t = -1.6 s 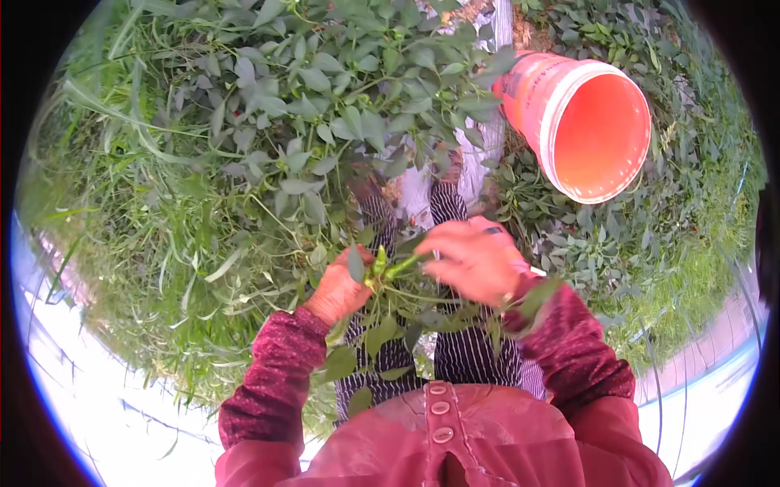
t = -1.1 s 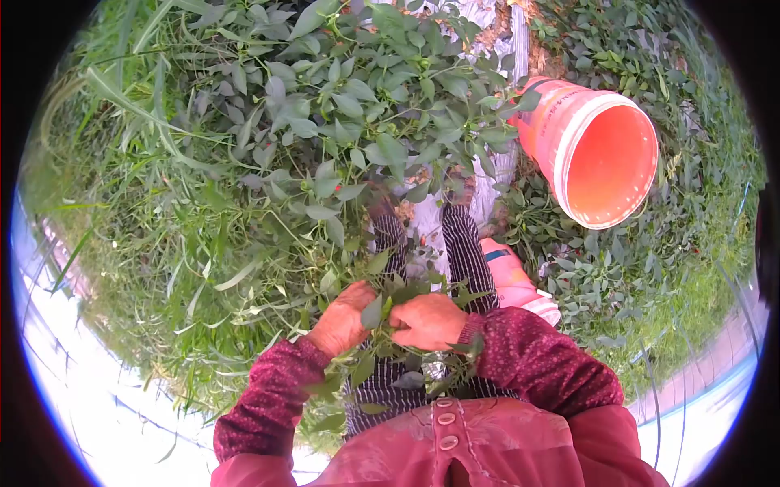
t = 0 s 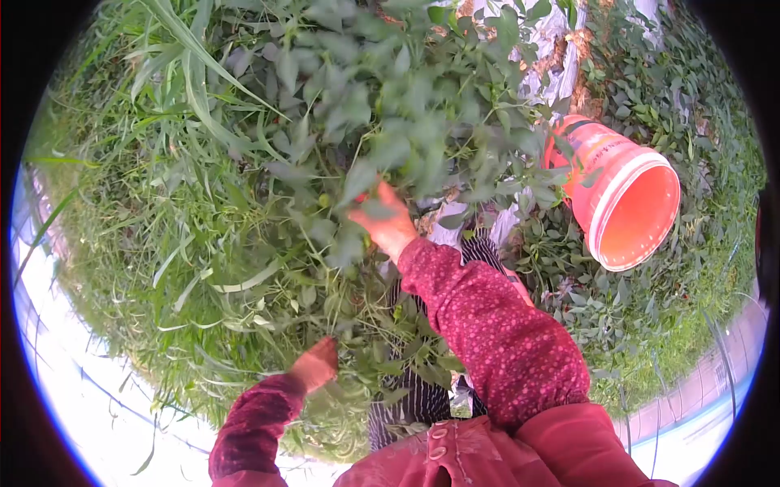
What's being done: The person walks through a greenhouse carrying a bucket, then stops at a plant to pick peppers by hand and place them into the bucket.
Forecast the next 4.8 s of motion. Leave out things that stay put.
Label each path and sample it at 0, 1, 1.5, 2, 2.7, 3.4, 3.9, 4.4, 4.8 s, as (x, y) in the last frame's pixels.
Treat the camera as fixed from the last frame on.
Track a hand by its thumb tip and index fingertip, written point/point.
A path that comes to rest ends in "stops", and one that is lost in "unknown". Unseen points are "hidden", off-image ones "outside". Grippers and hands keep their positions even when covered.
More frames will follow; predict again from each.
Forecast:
bushy pepper branch: (384, 122) (363, 104) (343, 149) (209, 299) (200, 336) (209, 323) (223, 317) (246, 323) (276, 353)
handful of green peppers: hidden hidden hidden (359, 278) (311, 320) (385, 363) (392, 358) (399, 355) (551, 297)
left hand: (326, 366)/(332, 357) (294, 141)/(294, 137) (275, 226)/(296, 207) (243, 287)/(258, 264) (287, 313)/(295, 284) (276, 309)/(295, 324) (293, 318)/(307, 334) (330, 333)/(340, 324) (334, 363)/(340, 324)
right hand: (349, 217)/(364, 180) (337, 187)/(337, 164) (307, 250)/(301, 239) (348, 290)/(343, 267) (320, 331)/(312, 301) (358, 349)/(354, 339) (345, 292)/(337, 275) (366, 359)/(365, 341) (569, 271)/(545, 261)

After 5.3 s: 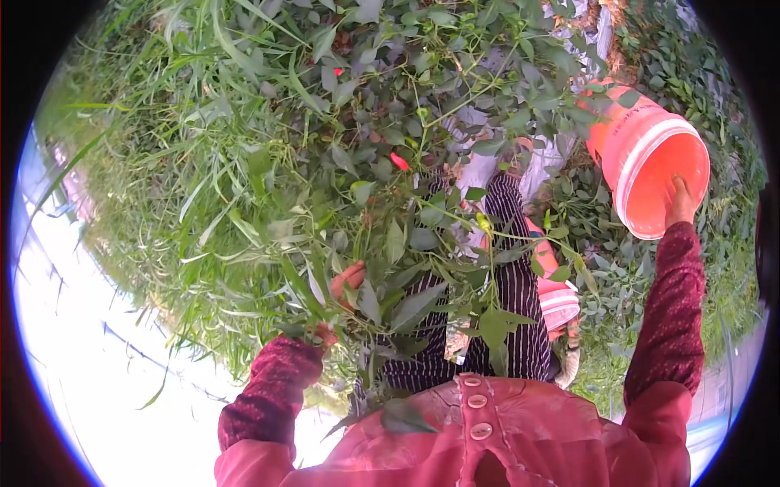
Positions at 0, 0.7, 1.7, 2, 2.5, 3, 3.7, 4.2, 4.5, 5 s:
bushy pepper branch: (353, 298) (377, 335) (269, 302) (305, 313) (317, 316) (308, 301) (315, 311) (360, 288) hidden hidden
long-stemmed pepper branch: (472, 97) (472, 97) (472, 97) (472, 97) (472, 97) (472, 97) (472, 97) (472, 97) (477, 101) (503, 149)
handful of green peppers: hidden hidden (339, 218) (347, 231) (341, 245) (333, 262) (320, 258) (430, 224) (433, 221) (475, 174)
left hand: (365, 299)/(356, 266) (367, 303)/(369, 276) (305, 277)/(329, 259) (329, 281)/(339, 265) (356, 293)/(358, 271) (324, 291)/(341, 269) (339, 285)/(355, 267) (362, 294)/(375, 289) (424, 136)/(413, 129) (416, 195)/(425, 188)
right hand: (675, 174)/(677, 173) (332, 236)/(324, 223) (338, 224)/(330, 223) (343, 240)/(338, 231) (344, 268)/(348, 262) (332, 275)/(327, 271) (320, 278)/(310, 255) (430, 232)/(436, 210) (433, 229)/(439, 214) (463, 181)/(463, 173)

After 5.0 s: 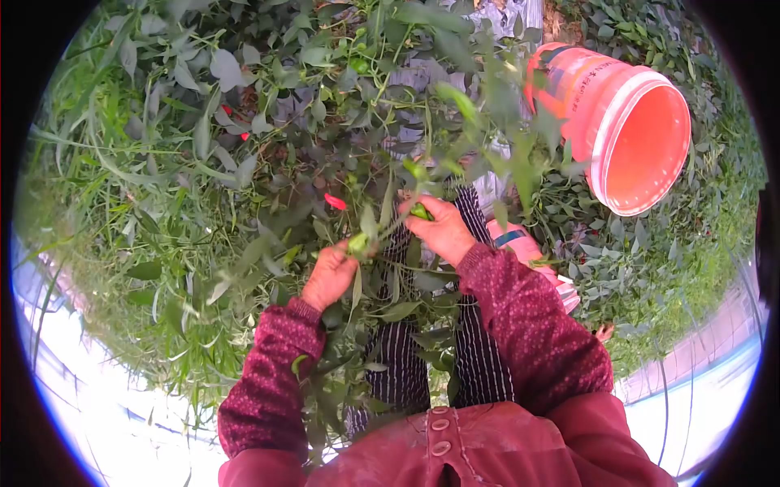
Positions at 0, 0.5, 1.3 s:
long-stemmed pepper branch: (445, 170) (495, 208) (505, 223)
handful of green peppers: (419, 212) (393, 265) (459, 266)
left hand: (361, 253)/(369, 242) (381, 282)/(383, 263) (390, 287)/(392, 273)
right hand: (407, 224)/(405, 215) (402, 268)/(394, 249) (445, 286)/(444, 266)

